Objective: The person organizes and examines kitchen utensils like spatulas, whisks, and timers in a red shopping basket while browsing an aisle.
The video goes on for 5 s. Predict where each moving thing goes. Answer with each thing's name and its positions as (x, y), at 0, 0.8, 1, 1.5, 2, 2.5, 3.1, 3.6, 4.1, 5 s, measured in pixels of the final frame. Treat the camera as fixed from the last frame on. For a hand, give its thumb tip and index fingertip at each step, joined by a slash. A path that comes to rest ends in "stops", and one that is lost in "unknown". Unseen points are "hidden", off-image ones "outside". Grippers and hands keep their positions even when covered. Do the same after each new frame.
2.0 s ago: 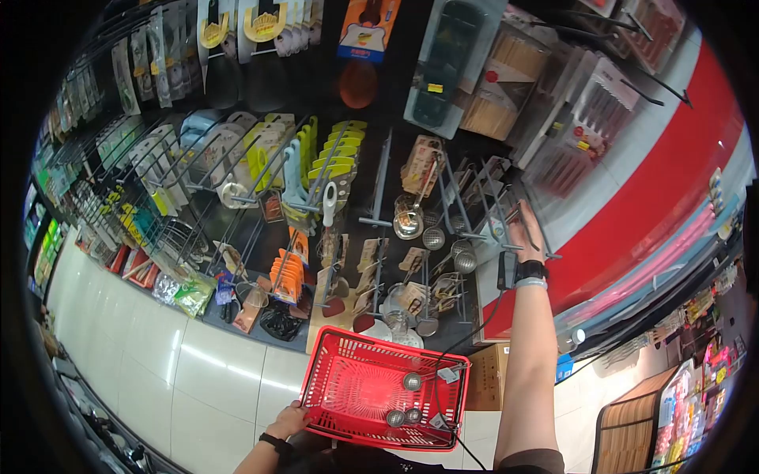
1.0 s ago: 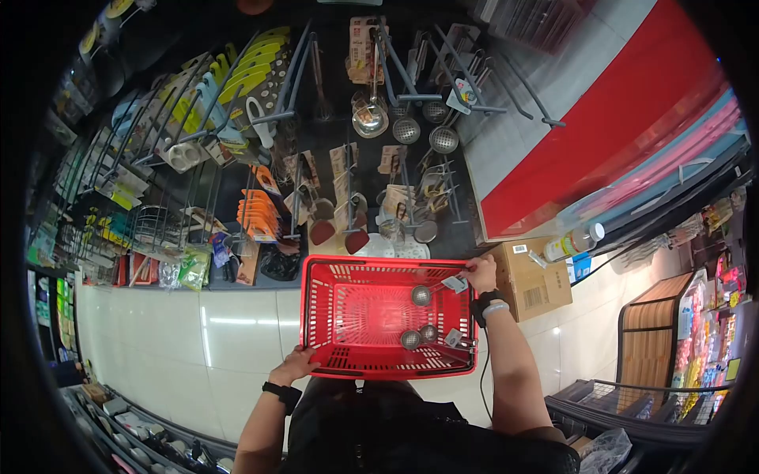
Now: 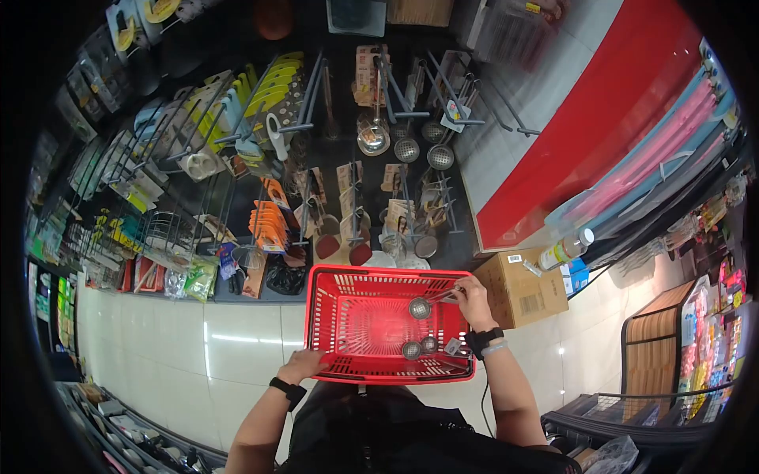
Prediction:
steel skimmer ladle: (420, 308) (363, 367) (365, 371) (375, 353) (409, 258) (394, 173) (406, 164) stops
steel skimmer ladle: (420, 308) (362, 369) (363, 373) (357, 262) (337, 346) (325, 362) (329, 347) (390, 329) (446, 238) (443, 183)
left hand: (329, 363)/(324, 350) (404, 326)/(397, 338) (404, 324)/(395, 344) (374, 279)/(390, 292) (319, 288)/(334, 301) (329, 310)/(336, 323) (341, 295)/(343, 317) (396, 301)/(398, 296) (369, 315)/(372, 316) (316, 352)/(302, 341)
right hand: (457, 289)/(458, 282) (413, 302)/(406, 289) (422, 287)/(415, 271) (436, 239)/(430, 218) (441, 131)/(434, 121) (425, 94)/(429, 89) (372, 206)/(355, 233) (443, 217)/(428, 211) (505, 136)/(497, 135) (475, 177)/(477, 172)

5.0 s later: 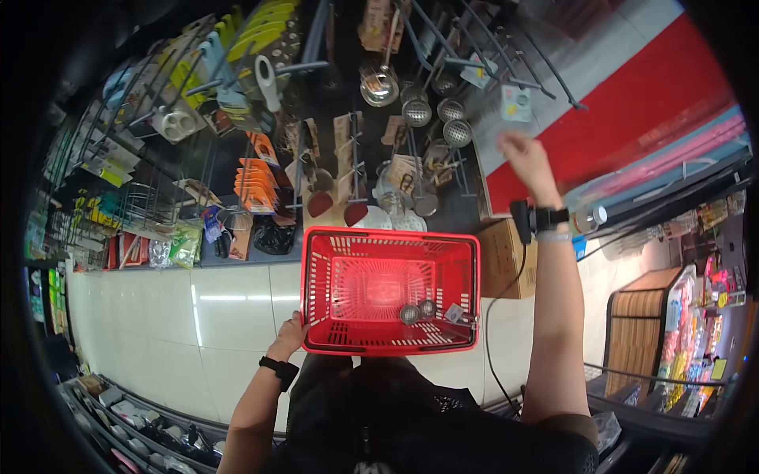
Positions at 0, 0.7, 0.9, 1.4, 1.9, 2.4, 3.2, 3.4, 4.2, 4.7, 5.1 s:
steel skimmer ladle: (427, 309) (427, 309) (428, 310) (428, 314) (419, 313) (371, 337) (378, 319) (422, 253) (428, 274) (432, 217) (416, 144)
steel skimmer ladle: (409, 314) (409, 314) (410, 313) (410, 310) (400, 307) (338, 317) (336, 306) (331, 304) (309, 321) (294, 323) (288, 324)
steel skimmer ladle: (409, 314) (409, 314) (410, 313) (410, 310) (400, 307) (338, 316) (336, 303) (331, 302) (309, 317) (296, 320) (290, 321)
left hand: (313, 323)/(297, 312) (310, 322)/(296, 310) (310, 322)/(296, 312) (310, 322)/(296, 313) (327, 315)/(316, 295) (409, 326)/(406, 313) (408, 305)/(414, 297) (402, 311)/(414, 293) (357, 302)/(368, 283) (325, 294)/(333, 293) (312, 289)/(315, 270)
right hand: (500, 140)/(501, 134) (450, 325)/(451, 311) (451, 321)/(449, 311) (450, 315)/(451, 307) (440, 310)/(441, 310) (455, 316)/(426, 310) (457, 256)/(452, 234) (476, 251)/(469, 225) (500, 130)/(482, 121) (485, 75)/(466, 72) (470, 44)/(456, 41)

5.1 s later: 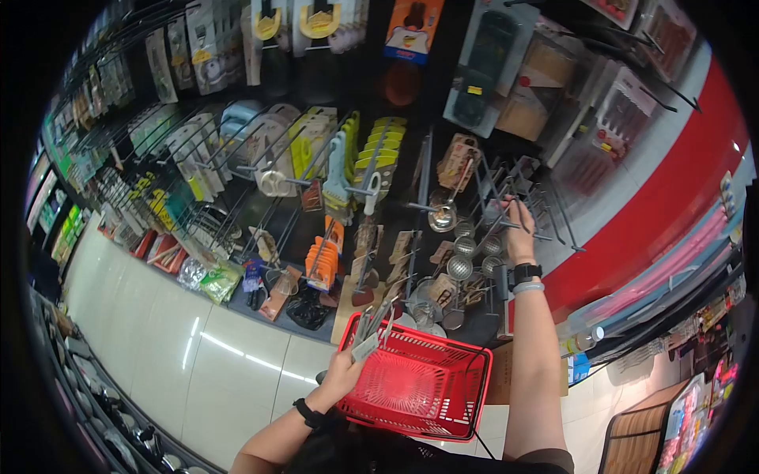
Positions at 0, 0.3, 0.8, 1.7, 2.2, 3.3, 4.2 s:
steel skimmer ladle: (325, 377) (331, 368) (392, 363) (487, 312) (496, 286) stops
steel skimmer ladle: (325, 377) (331, 368) (382, 353) (387, 378) (380, 340) (456, 313) (464, 275)
left hand: (368, 351)/(372, 339) (377, 339)/(380, 324) (425, 354)/(429, 334) (396, 360)/(402, 370) (398, 343)/(399, 342) (412, 356)/(409, 340) (336, 393)/(325, 374)
right hand: (514, 200)/(506, 195) (463, 261)/(458, 258) (502, 300)/(494, 291) (549, 235)/(543, 227) (545, 245)/(543, 242) (513, 229)/(525, 210) (432, 410)/(435, 395)

